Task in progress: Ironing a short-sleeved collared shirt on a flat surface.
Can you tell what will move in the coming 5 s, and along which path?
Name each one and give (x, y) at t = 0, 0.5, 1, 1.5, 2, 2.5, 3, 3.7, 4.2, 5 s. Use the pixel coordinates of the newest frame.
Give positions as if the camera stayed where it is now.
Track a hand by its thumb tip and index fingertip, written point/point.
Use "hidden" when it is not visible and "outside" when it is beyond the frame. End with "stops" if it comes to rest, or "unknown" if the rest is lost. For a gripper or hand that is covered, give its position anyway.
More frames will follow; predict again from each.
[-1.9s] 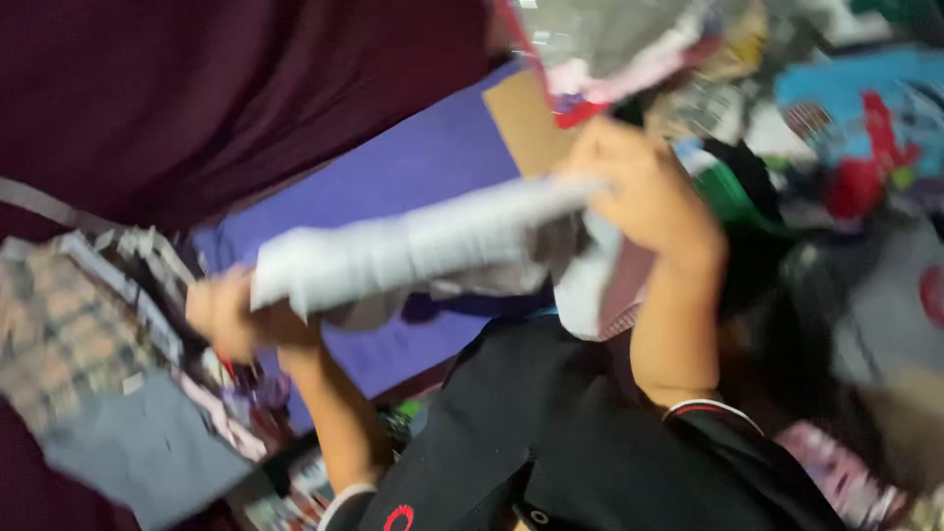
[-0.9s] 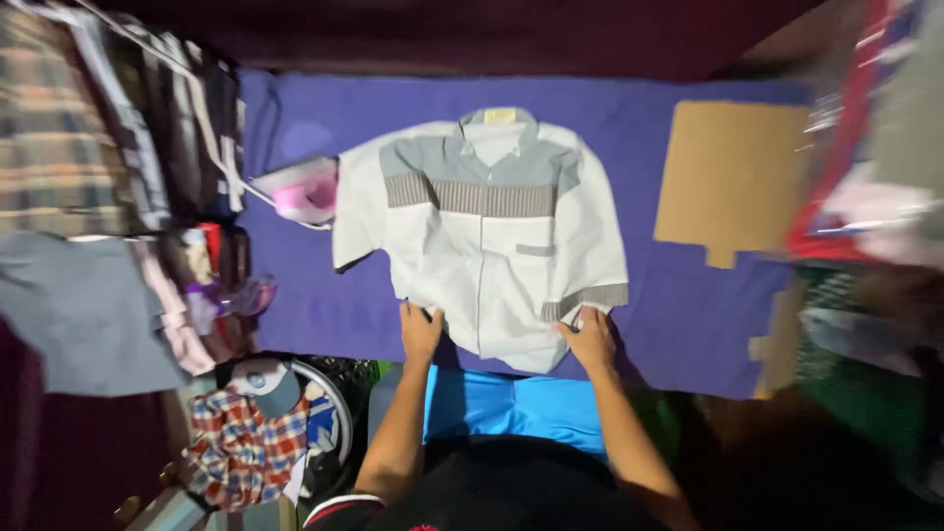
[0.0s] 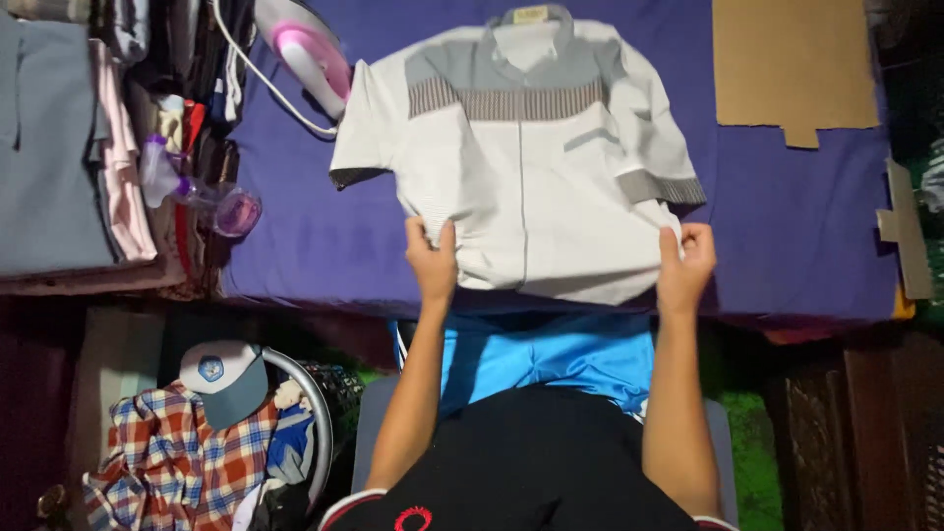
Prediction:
white and grey short-sleeved collared shirt: (519, 165) (545, 240) (552, 237) (550, 216) stops
left hand: (449, 224)/(434, 226) (432, 394)/(453, 380) (459, 350)/(464, 351) (554, 158)/(562, 132) (551, 163)/(564, 138) (558, 168)/(559, 145) (552, 168)/(553, 158) (556, 172)/(549, 164) (554, 173)/(546, 167) (530, 153)/(527, 149)
right hand: (665, 230)/(676, 235) (695, 347)/(700, 332) (688, 340)/(689, 337) (558, 153)/(572, 144) (575, 142)/(581, 145) (571, 148)/(571, 148) (561, 160)/(560, 157) (562, 163)/(559, 163) (563, 163)/(564, 162) (594, 135)/(593, 135)

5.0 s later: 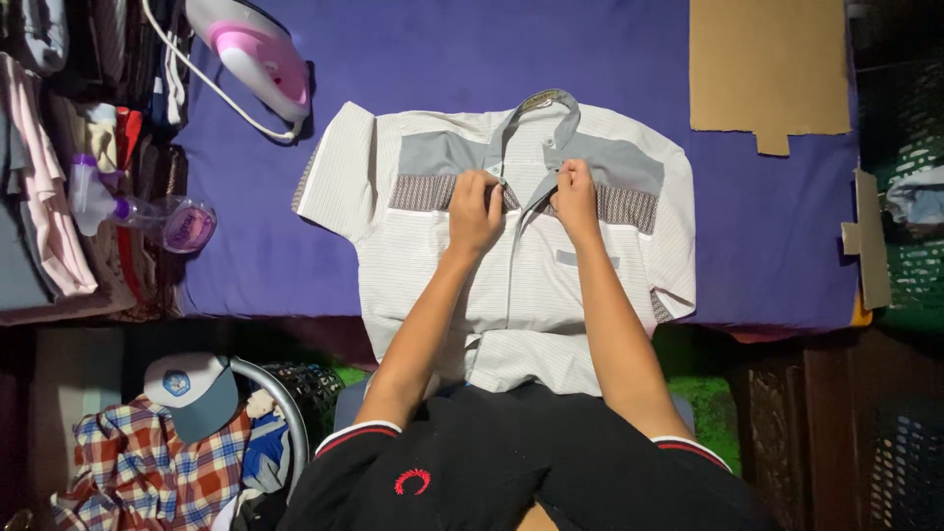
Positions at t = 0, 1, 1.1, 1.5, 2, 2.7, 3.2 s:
left hand: (498, 187)/(494, 183) (530, 219)/(518, 207) (531, 219)/(520, 206) (523, 219)/(522, 209) stops
right hand: (559, 170)/(558, 169) (527, 212)/(540, 213) (528, 213)/(537, 213) stops

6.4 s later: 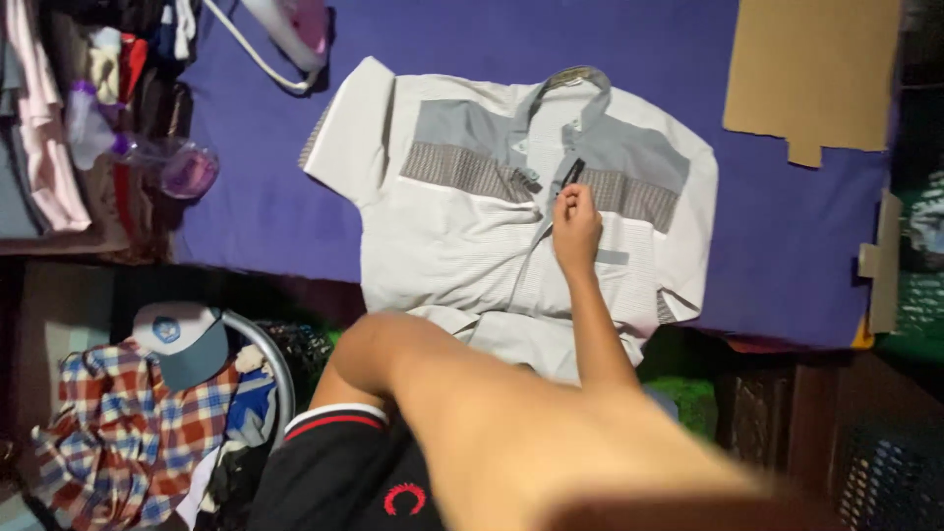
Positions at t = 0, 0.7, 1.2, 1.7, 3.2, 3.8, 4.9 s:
white and grey short-sleeved collared shirt: (524, 229) (522, 227) (523, 232) (523, 225) (564, 288) (525, 233) (529, 227)
right hand: (561, 196)/(565, 194) (560, 193)/(563, 192) (569, 197)/(571, 195) (533, 239)/(551, 235) outside (525, 248)/(543, 247) (541, 246)/(553, 249)

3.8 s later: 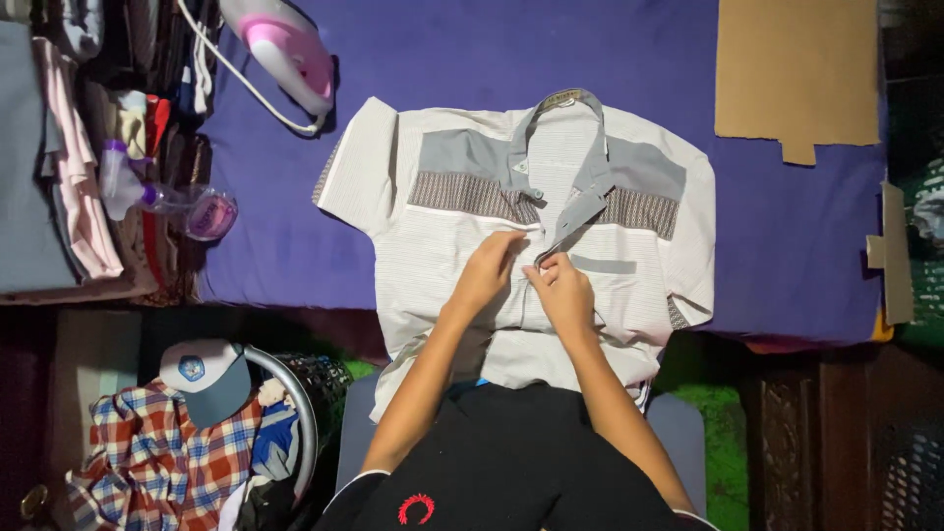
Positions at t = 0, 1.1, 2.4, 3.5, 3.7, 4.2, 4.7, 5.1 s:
white and grey short-sleeved collared shirt: (525, 254) (529, 248) (525, 233) stops
left hand: (512, 256)/(521, 234) (534, 268)/(535, 262) (515, 245)/(519, 227) (520, 260)/(526, 247) stops
right hand: (527, 269)/(545, 267) (543, 266)/(555, 268) (527, 244)/(537, 240) (538, 248)/(543, 249) (532, 252)/(542, 246) (533, 248)/(540, 244) (535, 252)/(537, 252) (541, 247)/(547, 251)

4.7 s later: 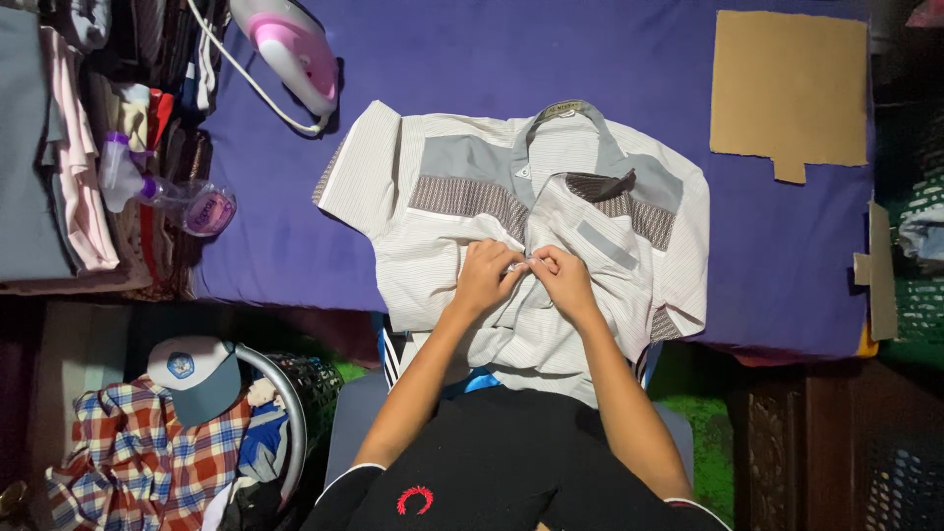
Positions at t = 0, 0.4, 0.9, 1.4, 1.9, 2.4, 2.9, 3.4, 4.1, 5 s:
left hand: (526, 268)/(519, 262) (520, 267)/(526, 260) (484, 246)/(491, 241) (533, 290)/(537, 272) (533, 297)/(537, 284) (525, 287)/(522, 281) (529, 287)/(520, 283) (531, 287)/(522, 284) (531, 283)/(515, 281) (543, 312)/(540, 283)
right hand: (532, 262)/(534, 262) (538, 257)/(543, 261) (567, 241)/(561, 246) (578, 240)/(572, 241) (583, 240)/(578, 243) (533, 283)/(551, 286) (534, 287)/(537, 280) (534, 279)/(539, 272) (563, 257)/(559, 254) (601, 282)/(605, 272)

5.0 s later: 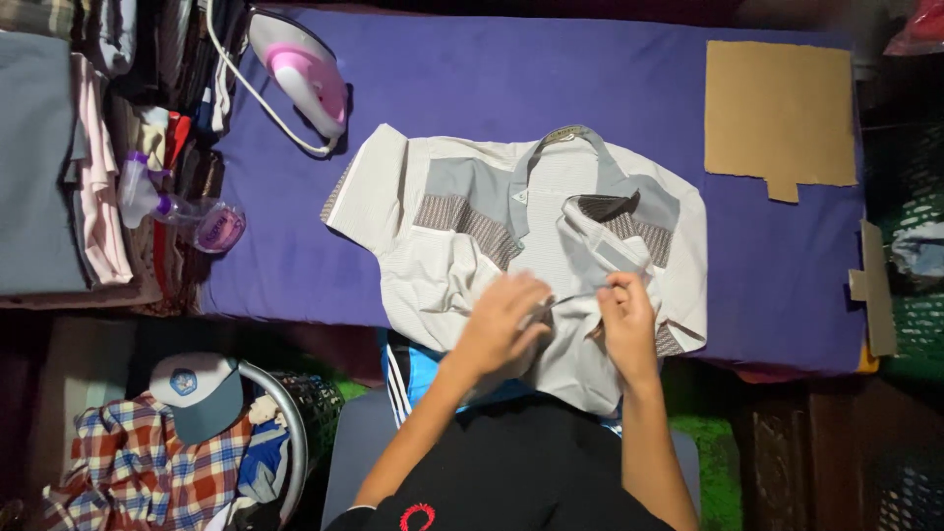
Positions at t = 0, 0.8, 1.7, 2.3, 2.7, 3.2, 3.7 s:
white and grey short-sleeved collared shirt: (534, 265) (536, 259) (533, 261) (532, 261) (532, 263) (538, 269) (548, 283)
left hand: (543, 321)/(541, 292) (543, 342)/(530, 325) (535, 338)/(524, 341) (534, 339)/(522, 339) (527, 332)/(524, 332) (428, 308)/(443, 298) (395, 253)/(386, 233)
right hand: (601, 292)/(604, 283) (536, 333)/(544, 322) (542, 335)/(546, 327) (542, 337)/(547, 329) (538, 332)/(543, 324) (753, 313)/(760, 310) (806, 313)/(825, 306)

